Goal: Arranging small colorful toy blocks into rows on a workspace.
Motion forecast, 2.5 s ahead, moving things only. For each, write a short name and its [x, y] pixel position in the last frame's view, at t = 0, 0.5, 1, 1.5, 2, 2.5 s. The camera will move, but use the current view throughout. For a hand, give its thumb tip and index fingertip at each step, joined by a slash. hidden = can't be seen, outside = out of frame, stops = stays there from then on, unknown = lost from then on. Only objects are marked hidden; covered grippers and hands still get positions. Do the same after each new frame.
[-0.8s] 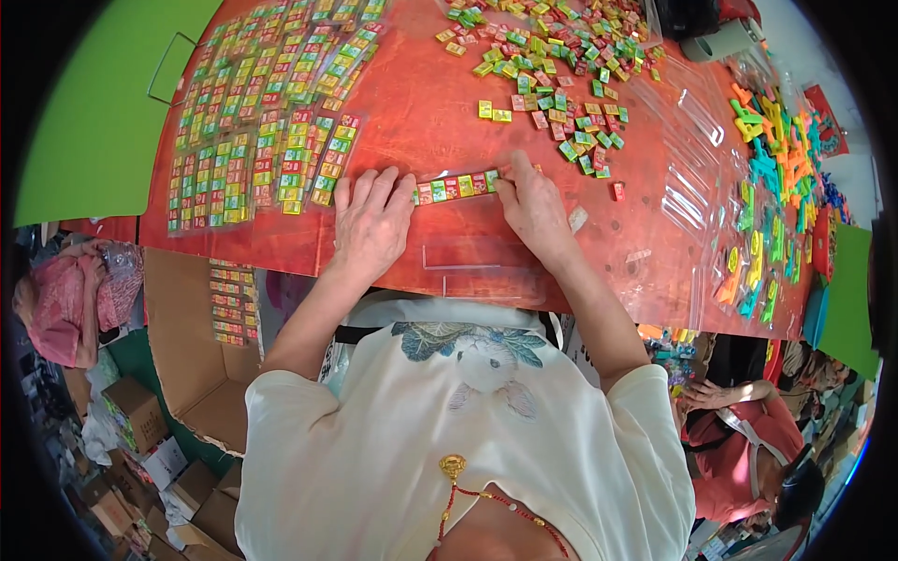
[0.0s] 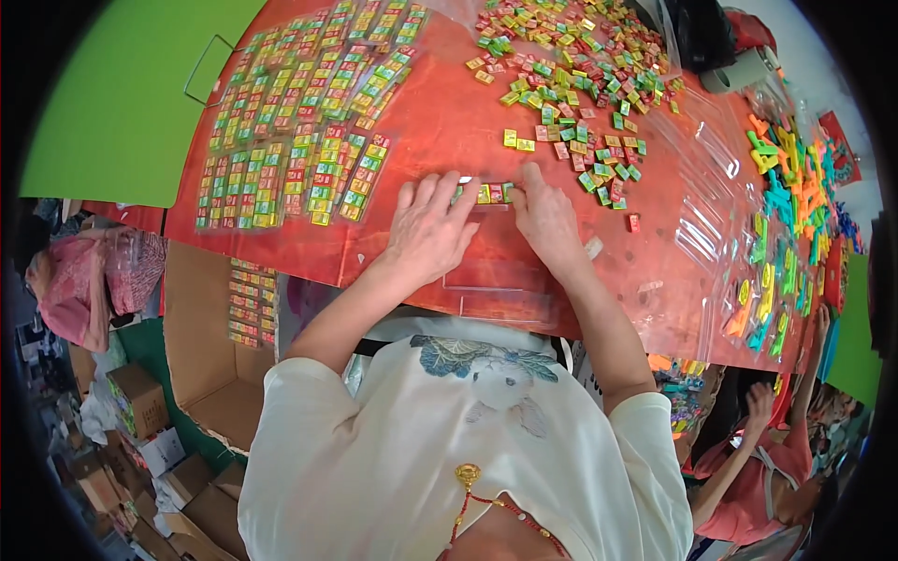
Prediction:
clear tray filled with colorful blocks: [474, 194] [475, 195] [390, 163] [368, 169] stops
empty clear plastic tray: [492, 278] [492, 278] [492, 278] [485, 275] [520, 215] [519, 192]
small yellow block: [509, 137] [509, 137] [509, 137] [509, 137] [509, 137] [505, 161]
left hand: [471, 225]/[473, 184] [474, 215]/[477, 171] [403, 182]/[396, 140] [446, 210]/[445, 168] [505, 199]/[510, 155] [505, 171]/[502, 151]
right hand: [512, 189]/[522, 181] [511, 196]/[510, 182] [525, 208]/[519, 191] [498, 302]/[487, 265] [531, 208]/[536, 180] [544, 163]/[551, 162]

